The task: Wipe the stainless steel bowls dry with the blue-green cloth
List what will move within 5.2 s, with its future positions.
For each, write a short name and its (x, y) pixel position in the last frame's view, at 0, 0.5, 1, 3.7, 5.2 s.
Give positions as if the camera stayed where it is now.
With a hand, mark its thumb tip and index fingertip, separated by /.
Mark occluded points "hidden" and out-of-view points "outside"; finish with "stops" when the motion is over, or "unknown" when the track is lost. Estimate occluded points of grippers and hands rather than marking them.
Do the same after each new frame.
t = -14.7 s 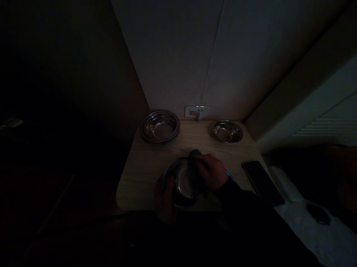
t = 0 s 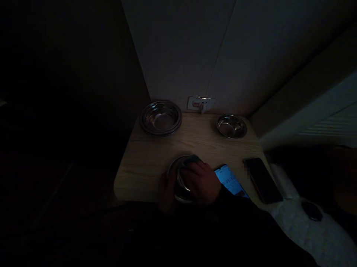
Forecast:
stainless steel bowl: (184, 180) (186, 181) (188, 182) (184, 184) (191, 179)
blue-green cloth: (192, 163) (199, 163) (205, 167) (194, 174) (207, 175)
right hand: (183, 179)/(178, 174) (197, 161)/(192, 158) (208, 166)/(203, 162) (185, 183)/(183, 180) (207, 188)/(201, 181)

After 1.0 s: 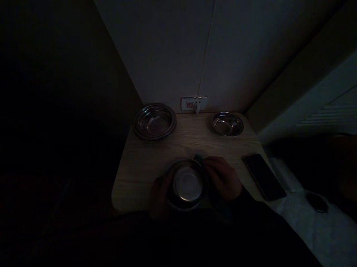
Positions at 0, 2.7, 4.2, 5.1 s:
blue-green cloth: (203, 168) (193, 176) (205, 176) (198, 176)
right hand: (206, 167)/(200, 163) (184, 186)/(182, 183) (206, 190)/(200, 184) (194, 190)/(189, 185)

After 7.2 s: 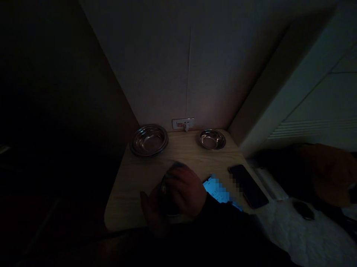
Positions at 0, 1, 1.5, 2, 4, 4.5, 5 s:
stainless steel bowl: (172, 194) (181, 188) (181, 190) hidden hidden (175, 190) hidden
blue-green cloth: (176, 170) (177, 187) (212, 174) (206, 181) (191, 181) (187, 176) (180, 174)
left hand: (141, 188)/(163, 184) (150, 182)/(168, 186) (156, 189)/(159, 185) unknown
right hand: (168, 200)/(161, 192) (170, 227)/(160, 213) (218, 153)/(208, 151) (209, 171)/(200, 162) (191, 167)/(184, 163) (191, 177)/(183, 166) (179, 196)/(170, 184)

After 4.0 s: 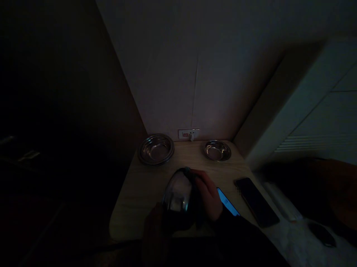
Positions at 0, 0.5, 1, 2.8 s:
stainless steel bowl: hidden (180, 200) hidden (170, 202)
blue-green cloth: (196, 191) (193, 186) (186, 183) (182, 174)
right hand: (196, 177)/(189, 172) (196, 187)/(188, 175) (184, 205)/(176, 192) (181, 188)/(172, 177)

